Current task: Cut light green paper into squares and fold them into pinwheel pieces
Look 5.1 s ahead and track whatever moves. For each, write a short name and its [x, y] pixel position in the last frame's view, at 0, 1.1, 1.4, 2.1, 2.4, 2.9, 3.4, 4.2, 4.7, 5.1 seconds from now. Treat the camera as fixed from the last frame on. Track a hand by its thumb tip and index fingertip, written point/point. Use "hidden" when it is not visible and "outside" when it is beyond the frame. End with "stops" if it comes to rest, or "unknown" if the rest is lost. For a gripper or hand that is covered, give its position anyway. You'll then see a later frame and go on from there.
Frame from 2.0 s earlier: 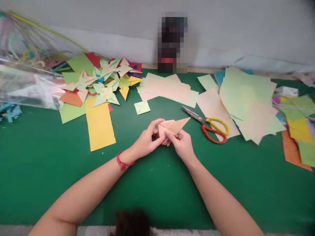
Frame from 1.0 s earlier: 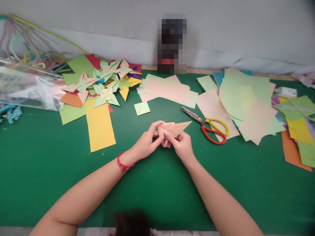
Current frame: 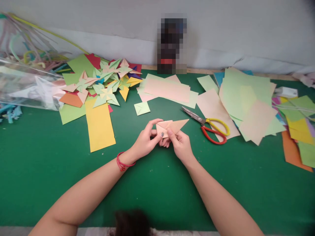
peach folded origami paper: [170, 128] [169, 129] [166, 131] [166, 133] [165, 133] [165, 133] [167, 133] [166, 133] [164, 135] [165, 136]
left hand: [163, 134]/[162, 122] [165, 134]/[158, 145] [162, 131]/[160, 131] [162, 131]/[158, 138] [163, 132]/[158, 138] [162, 132]/[158, 138] [162, 132]/[162, 135] [161, 131]/[160, 137] [160, 130]/[156, 139] [163, 133]/[160, 139]

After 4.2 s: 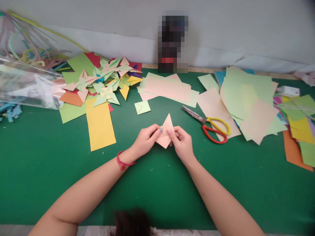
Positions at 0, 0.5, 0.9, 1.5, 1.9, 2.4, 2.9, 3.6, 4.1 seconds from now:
peach folded origami paper: [166, 132] [165, 134] [166, 135] [164, 135] [164, 135] [165, 136] [166, 141] [167, 142] [164, 133]
left hand: [162, 130]/[160, 136] [161, 129]/[157, 138] [164, 132]/[161, 138] [163, 132]/[157, 139] [163, 132]/[157, 139] [164, 134]/[157, 140] [166, 138]/[156, 142] [165, 140]/[157, 144] [163, 132]/[156, 138]
right hand: [168, 131]/[168, 135] [168, 131]/[167, 135] [168, 131]/[169, 137] [164, 135]/[167, 137] [166, 135]/[167, 136] [167, 135]/[168, 136] [171, 131]/[171, 137] [177, 127]/[175, 136] [165, 135]/[167, 137]

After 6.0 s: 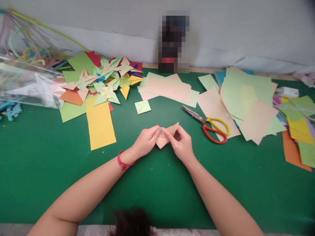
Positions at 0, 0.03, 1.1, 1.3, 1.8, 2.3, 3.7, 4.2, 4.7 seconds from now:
peach folded origami paper: [166, 135] [166, 135] [166, 135] [165, 134] [163, 131] [164, 130] [163, 130] [165, 129] [166, 126]
left hand: [161, 129]/[158, 138] [161, 129]/[158, 138] [165, 135]/[159, 139] [164, 134]/[158, 138] [161, 131]/[157, 135] [162, 129]/[158, 135] [160, 128]/[159, 130] [160, 134]/[163, 134] [162, 136]/[162, 131]
right hand: [166, 133]/[168, 134] [166, 133]/[168, 134] [167, 132]/[172, 130] [166, 133]/[169, 133] [167, 132]/[168, 135] [165, 134]/[168, 134] [167, 132]/[168, 135] [171, 138]/[172, 137] [171, 136]/[173, 134]

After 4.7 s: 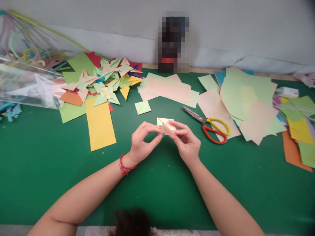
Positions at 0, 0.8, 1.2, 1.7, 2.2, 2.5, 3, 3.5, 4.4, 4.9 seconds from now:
left hand: [162, 136]/[162, 132] [161, 134]/[158, 124] [162, 133]/[161, 124] [165, 133]/[162, 134] [163, 131]/[160, 134] [159, 125]/[159, 135] [164, 131]/[160, 134] [162, 130]/[156, 135] [158, 124]/[160, 133] [156, 125]/[160, 131]
right hand: [171, 136]/[173, 134] [170, 134]/[172, 127] [170, 133]/[170, 132] [168, 135]/[169, 135] [165, 135]/[167, 135] [165, 135]/[167, 134] [165, 136]/[166, 135] [164, 136]/[165, 136] [167, 133]/[171, 124] [168, 132]/[167, 130]

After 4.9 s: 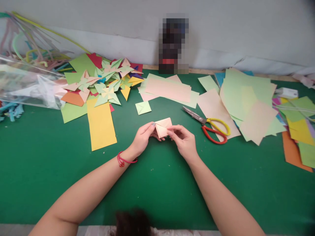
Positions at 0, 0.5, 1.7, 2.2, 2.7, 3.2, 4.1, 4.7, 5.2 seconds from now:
left hand: [156, 125]/[161, 130] [156, 124]/[161, 132] [160, 126]/[162, 132] [161, 127]/[161, 135] [161, 128]/[162, 136] [161, 129]/[161, 137] [162, 130]/[164, 136] [162, 131]/[166, 121] [159, 127]/[160, 116]
right hand: [169, 132]/[167, 130] [169, 132]/[167, 129] [168, 133]/[168, 136] [168, 133]/[168, 136] [168, 133]/[167, 137] [168, 133]/[168, 138] [169, 132]/[172, 135] [169, 131]/[172, 136] [169, 132]/[169, 132]

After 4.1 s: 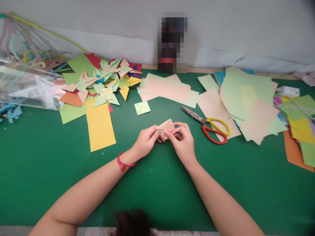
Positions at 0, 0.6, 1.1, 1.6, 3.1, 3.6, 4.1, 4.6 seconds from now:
left hand: [161, 131]/[163, 137] [161, 132]/[165, 121] [158, 128]/[159, 116] [159, 129]/[161, 118] [157, 128]/[164, 121] [157, 128]/[165, 123] stops

